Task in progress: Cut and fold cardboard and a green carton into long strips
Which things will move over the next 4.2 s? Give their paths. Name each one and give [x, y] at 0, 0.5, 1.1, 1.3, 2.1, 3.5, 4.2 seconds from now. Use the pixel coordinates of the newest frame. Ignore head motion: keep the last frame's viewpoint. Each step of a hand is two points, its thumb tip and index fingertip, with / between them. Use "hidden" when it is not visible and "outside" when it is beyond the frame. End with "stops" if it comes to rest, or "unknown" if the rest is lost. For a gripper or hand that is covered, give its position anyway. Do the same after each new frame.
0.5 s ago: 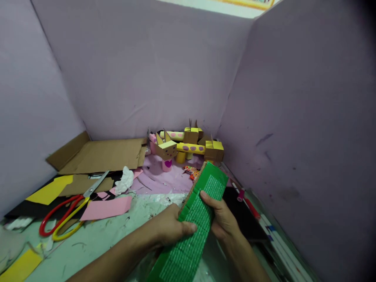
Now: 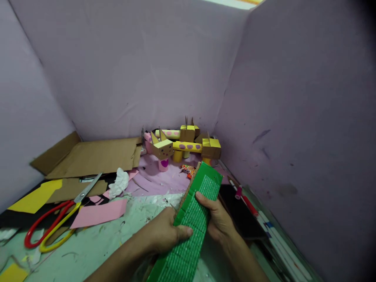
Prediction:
green cardboard carton strip: [189, 227] [188, 226] [185, 226] [186, 226] [185, 228] [183, 211] [190, 207]
left hand: [191, 234]/[193, 235] [191, 233]/[191, 233] [189, 233]/[189, 235] [188, 232]/[189, 234] [186, 234]/[188, 236] [176, 225]/[174, 226] [175, 242]/[163, 249]
right hand: [195, 193]/[196, 188] [193, 193]/[193, 188] [191, 194]/[191, 190] [191, 193]/[192, 189] [191, 194]/[189, 194] [187, 199]/[178, 200] [199, 197]/[193, 191]

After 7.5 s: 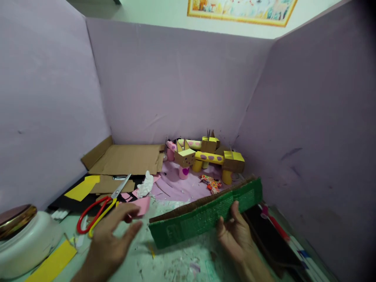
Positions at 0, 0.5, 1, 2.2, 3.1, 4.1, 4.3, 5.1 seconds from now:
green cardboard carton strip: [207, 214] [205, 214] [206, 216] [192, 239] [185, 250] [141, 269] [132, 271] [132, 271]
left hand: [138, 217]/[136, 209] [145, 219]/[155, 229] [150, 216]/[162, 226] [136, 240]/[136, 244] [127, 255]/[135, 264] [130, 253]/[119, 259] [122, 261]/[115, 259] outside
right hand: [232, 204]/[229, 199] [230, 210]/[227, 202] [230, 211]/[226, 205] unknown

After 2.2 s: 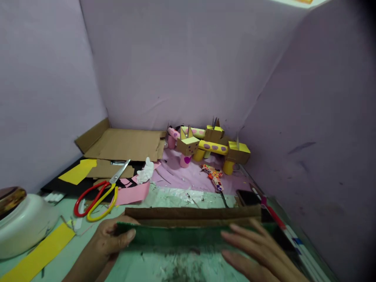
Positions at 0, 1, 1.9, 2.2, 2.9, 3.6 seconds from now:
green cardboard carton strip: [197, 229] [188, 239] [143, 255] [133, 259] [134, 259] [215, 268]
left hand: [137, 229]/[137, 231] [128, 243]/[136, 250] [130, 240]/[119, 245] [123, 250]/[115, 246] [123, 280]/outside [99, 201]/[105, 194]

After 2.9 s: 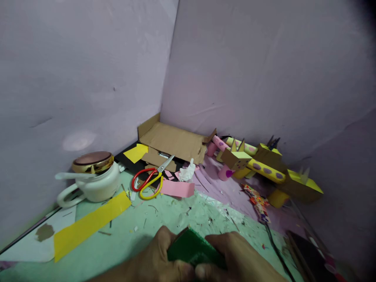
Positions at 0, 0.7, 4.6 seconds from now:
green cardboard carton strip: [197, 252] outside outside
red and yellow scissors: [155, 175] [157, 172] [212, 258]
left hand: [201, 269]/[178, 272] [156, 183]/[157, 178] [219, 274]/[223, 270]
right hand: [203, 274]/[206, 272] outside outside

